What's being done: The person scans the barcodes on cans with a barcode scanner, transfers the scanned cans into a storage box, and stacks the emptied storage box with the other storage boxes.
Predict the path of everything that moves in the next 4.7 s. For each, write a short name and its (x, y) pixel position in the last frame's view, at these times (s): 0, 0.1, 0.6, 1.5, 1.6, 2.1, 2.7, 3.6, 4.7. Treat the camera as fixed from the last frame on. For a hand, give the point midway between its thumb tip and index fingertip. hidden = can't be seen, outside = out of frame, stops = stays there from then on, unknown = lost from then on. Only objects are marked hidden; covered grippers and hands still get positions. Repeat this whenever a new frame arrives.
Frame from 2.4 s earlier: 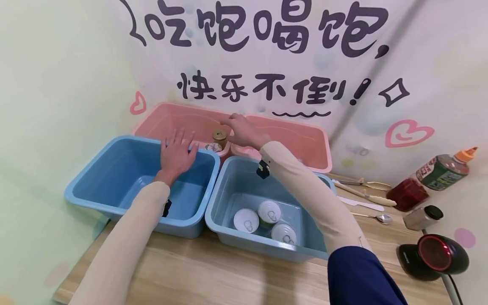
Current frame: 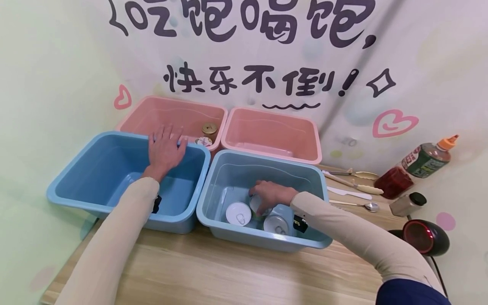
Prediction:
green-label can with pull-tab lid: (258, 205) (259, 205) (258, 204) (258, 203) (258, 203) (258, 204) (270, 200) (300, 182) (373, 199)
right hand: (252, 206) (252, 207) (252, 206) (251, 204) (250, 205) (251, 203) (263, 197) (297, 181) (368, 200)

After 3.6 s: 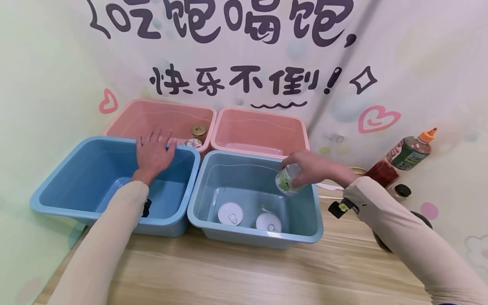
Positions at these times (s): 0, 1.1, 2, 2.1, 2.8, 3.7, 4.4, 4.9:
green-label can with pull-tab lid: (288, 180) (359, 193) (381, 211) (381, 211) (381, 207) (365, 180) (328, 147) (294, 136)
right hand: (286, 179) (354, 194) (376, 211) (377, 211) (376, 207) (359, 176) (322, 145) (289, 133)

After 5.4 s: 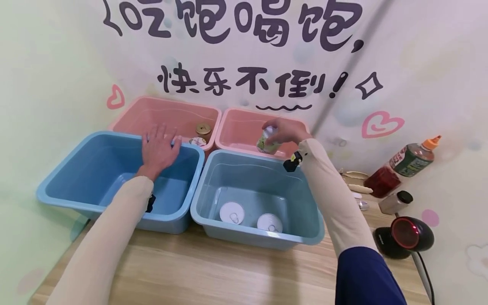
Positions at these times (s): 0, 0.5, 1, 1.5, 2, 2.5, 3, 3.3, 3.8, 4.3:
green-label can with pull-tab lid: (269, 140) (254, 141) (245, 143) (238, 145) (237, 145) hidden hidden hidden hidden hidden
right hand: (264, 137) (250, 143) (239, 145) (232, 147) (233, 149) (232, 147) (240, 135) (241, 138) (237, 162) (227, 195)

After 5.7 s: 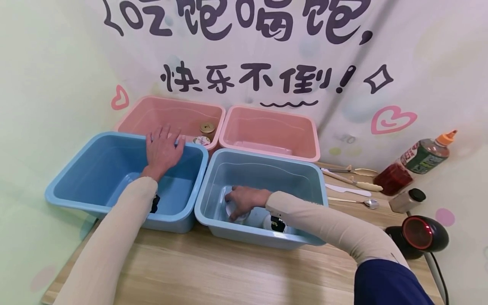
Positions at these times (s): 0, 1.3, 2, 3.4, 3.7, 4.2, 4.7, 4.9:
yellow-label can with pull-tab lid: (236, 210) (246, 205) (276, 187) (365, 199) (376, 208) (387, 217) (388, 216) (385, 210)
right hand: (226, 211) (239, 204) (271, 189) (361, 201) (373, 209) (383, 217) (384, 216) (380, 208)

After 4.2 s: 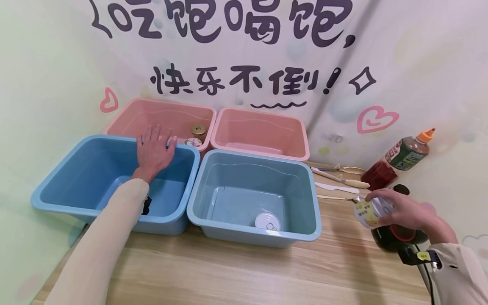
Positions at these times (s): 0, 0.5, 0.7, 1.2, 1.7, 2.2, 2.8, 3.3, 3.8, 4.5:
yellow-label can with pull-tab lid: (373, 212) (374, 211) (371, 205) (351, 173) (313, 145) (282, 139) (269, 144) (264, 150) hidden hidden
right hand: (369, 212) (370, 211) (366, 204) (346, 172) (308, 143) (276, 134) (258, 143) (251, 150) stops

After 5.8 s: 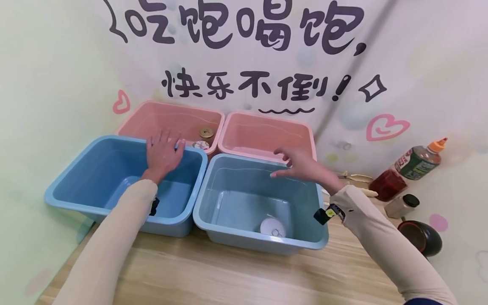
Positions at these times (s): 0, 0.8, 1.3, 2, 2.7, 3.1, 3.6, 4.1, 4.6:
orange-label can with pull-tab lid: (272, 228) (272, 228) (274, 226) (271, 220) (269, 219) (269, 217) (275, 202) (294, 188) (335, 187)
right hand: (271, 165) (255, 215) (257, 226) (258, 218) (258, 220) (259, 217) (266, 203) (290, 189) (329, 188)

